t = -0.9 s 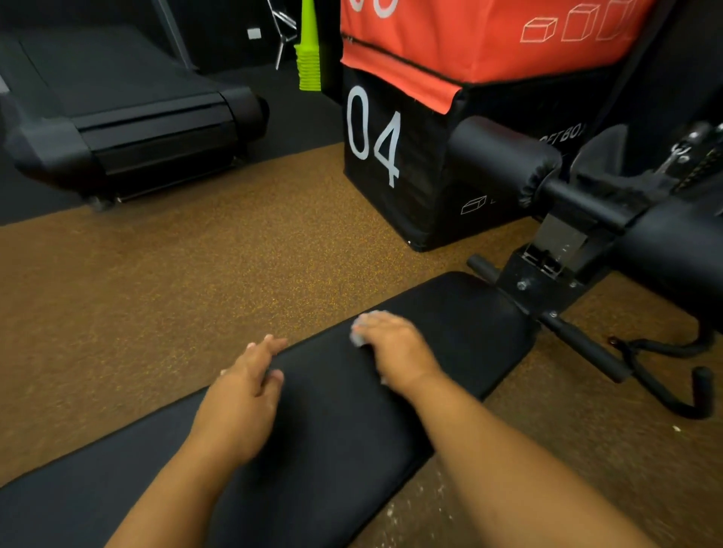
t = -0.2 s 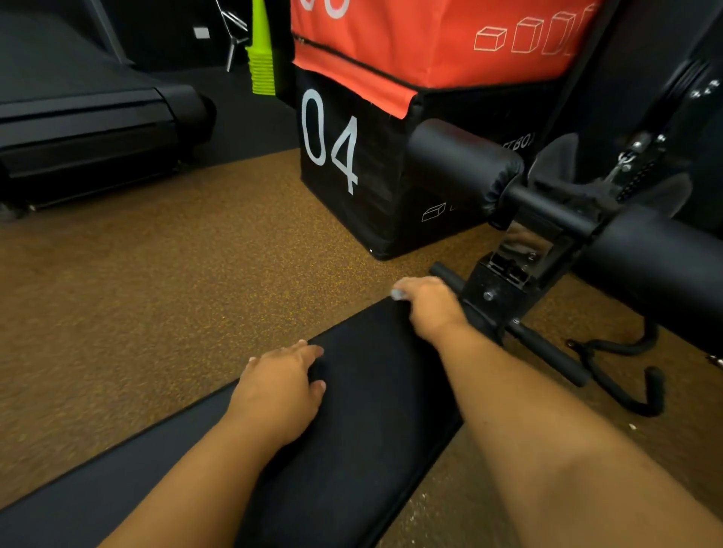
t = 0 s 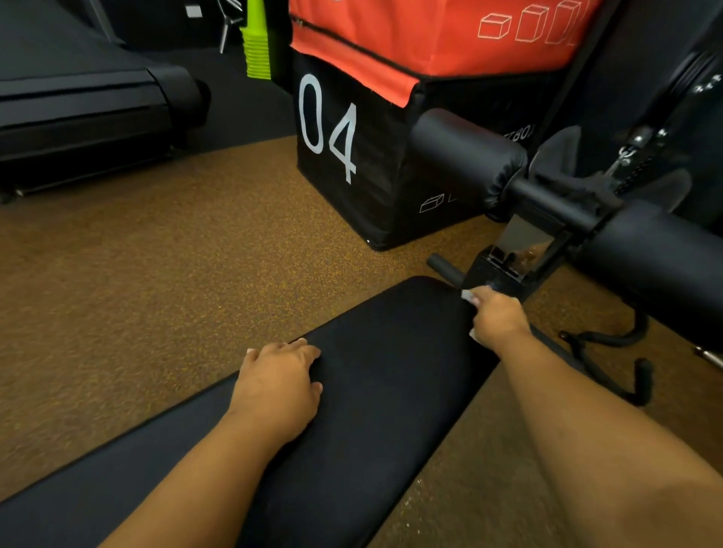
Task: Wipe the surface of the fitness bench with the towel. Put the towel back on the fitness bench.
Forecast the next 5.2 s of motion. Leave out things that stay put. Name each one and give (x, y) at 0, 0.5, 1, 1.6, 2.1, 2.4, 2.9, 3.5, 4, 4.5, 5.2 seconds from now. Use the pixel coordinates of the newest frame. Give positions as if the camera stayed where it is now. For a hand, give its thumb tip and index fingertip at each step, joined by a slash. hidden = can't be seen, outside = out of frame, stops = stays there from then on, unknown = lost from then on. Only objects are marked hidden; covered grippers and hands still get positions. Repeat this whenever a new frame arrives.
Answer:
gray towel: (469, 298) (428, 438) (399, 281) hidden hidden hidden hidden hidden outside outside outside
left hand: (321, 375)/(320, 335) (351, 355)/(354, 325) (405, 228)/(406, 224) unknown
right hand: (478, 322)/(471, 304) (420, 441)/(410, 445) (433, 191)/(398, 206) unknown

